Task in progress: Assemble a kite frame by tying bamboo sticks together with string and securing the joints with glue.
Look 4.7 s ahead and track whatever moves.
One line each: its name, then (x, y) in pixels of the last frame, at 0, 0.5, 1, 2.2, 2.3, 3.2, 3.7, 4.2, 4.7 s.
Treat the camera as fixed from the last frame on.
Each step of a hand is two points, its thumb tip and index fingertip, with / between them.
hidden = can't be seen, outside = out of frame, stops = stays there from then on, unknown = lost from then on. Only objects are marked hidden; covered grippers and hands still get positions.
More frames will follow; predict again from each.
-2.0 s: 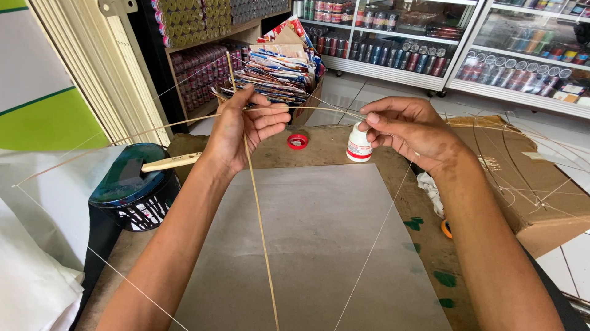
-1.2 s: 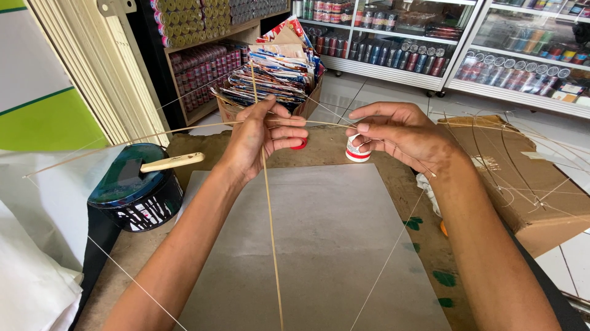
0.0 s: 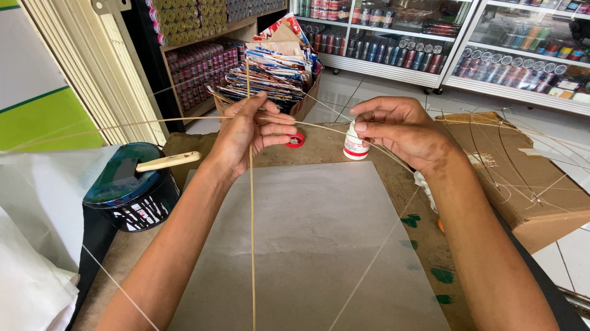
bamboo kite frame with string: (252, 169) (254, 170) (253, 170) (278, 162) (278, 162) (281, 163) (284, 166) (286, 171) (282, 171)
left hand: (265, 93)/(277, 110) (263, 93)/(277, 110) (263, 93)/(277, 110) (271, 118)/(275, 118) (272, 117)/(276, 115) (275, 119)/(279, 113) (281, 123)/(285, 120) (280, 127)/(286, 115) (275, 124)/(283, 113)
right hand: (359, 130)/(351, 111) (357, 132)/(349, 114) (356, 133)/(348, 114) (373, 131)/(365, 113) (370, 134)/(362, 117) (370, 133)/(360, 121) (372, 123)/(361, 115) (372, 131)/(359, 122) (371, 129)/(362, 122)

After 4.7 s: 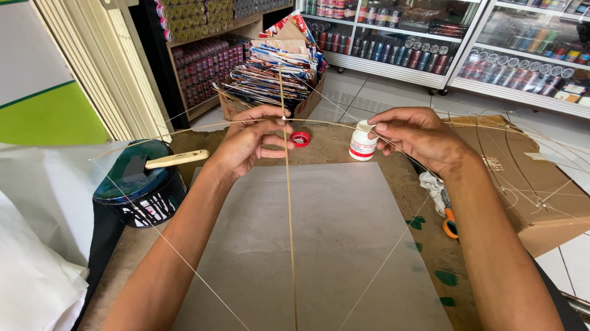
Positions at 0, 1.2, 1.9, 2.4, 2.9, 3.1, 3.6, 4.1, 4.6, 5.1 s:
bamboo kite frame with string: (288, 170) (292, 168) (294, 168) (299, 169) stops
left hand: (282, 123)/(291, 112) (292, 129)/(298, 119) (294, 127)/(300, 117) (299, 128)/(305, 116) (305, 131)/(311, 118) stops
right hand: (380, 130)/(370, 122) (359, 150)/(366, 134) (361, 150)/(364, 135) (382, 130)/(375, 105) (324, 92)/(311, 65) (328, 90)/(309, 66) (325, 93)/(304, 76) (324, 94)/(304, 73) (328, 101)/(306, 85) (327, 115)/(303, 97)

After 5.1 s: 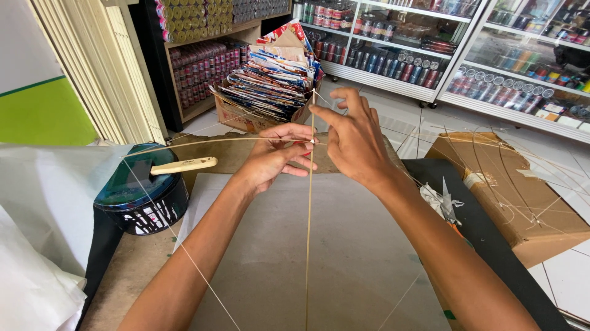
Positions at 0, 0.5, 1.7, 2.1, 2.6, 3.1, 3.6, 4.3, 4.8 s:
left hand: (314, 147)/(317, 131) (313, 146)/(316, 130) (311, 144)/(312, 132) (313, 144)/(311, 137) (312, 143)/(310, 136) (312, 143)/(309, 135) (309, 141)/(306, 135) stops
right hand: (337, 131)/(313, 111) (340, 133)/(314, 113) (342, 143)/(313, 127) (340, 141)/(311, 120) (342, 130)/(317, 97) (347, 124)/(321, 90) (342, 144)/(312, 124) (338, 143)/(310, 112) (330, 148)/(312, 128)

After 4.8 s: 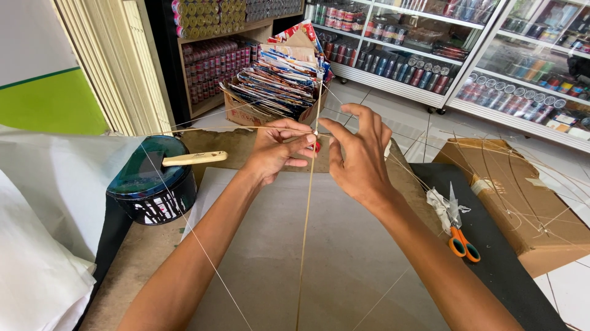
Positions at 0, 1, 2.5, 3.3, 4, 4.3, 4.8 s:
bamboo kite frame with string: (311, 182) (310, 180) (321, 177) stops
left hand: (317, 137)/(311, 130) (308, 132)/(309, 126) (309, 128)/(317, 123) stops
right hand: (338, 146)/(320, 126) (382, 145)/(377, 143) (351, 157)/(328, 129) (352, 156)/(328, 126) (354, 156)/(325, 134) (356, 162)/(326, 161) (353, 173)/(322, 162)

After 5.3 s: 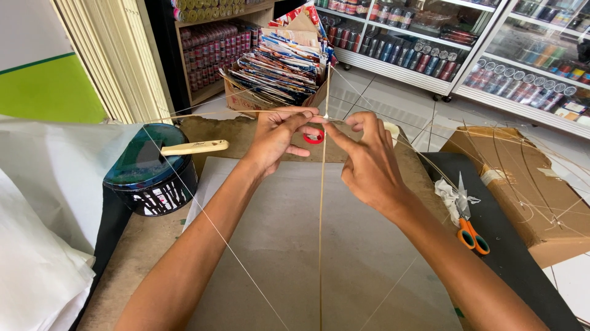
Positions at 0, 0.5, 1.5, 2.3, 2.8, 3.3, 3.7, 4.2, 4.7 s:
right hand: (355, 161)/(328, 126) (358, 157)/(330, 119) (352, 175)/(326, 148) (355, 149)/(330, 113) (353, 145)/(326, 119) (356, 142)/(330, 116) (347, 187)/(320, 173) (349, 196)/(319, 183) (354, 185)/(328, 147)

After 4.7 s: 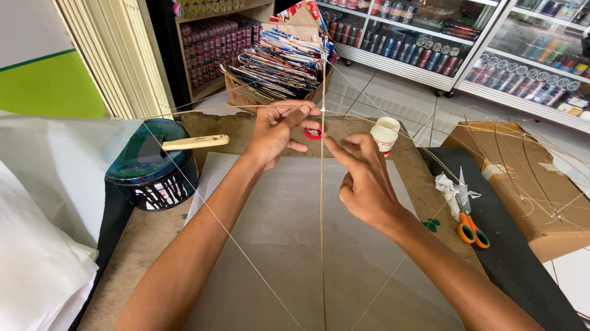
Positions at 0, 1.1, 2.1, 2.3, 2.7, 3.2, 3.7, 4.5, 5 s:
bamboo kite frame with string: (322, 162) (322, 149) (320, 139) (318, 138) (324, 136) stops
left hand: (309, 107)/(315, 104) (306, 105)/(311, 96) (316, 123)/(325, 121) (315, 122)/(323, 121) (321, 120)/(328, 119) stops
right hand: (352, 179)/(326, 141) (323, 204)/(338, 160) (317, 194)/(332, 149) (316, 178)/(333, 150) (359, 137)/(376, 118) (366, 130)/(378, 122) (364, 130)/(378, 121) (325, 168)/(339, 141) (326, 159)/(327, 131)

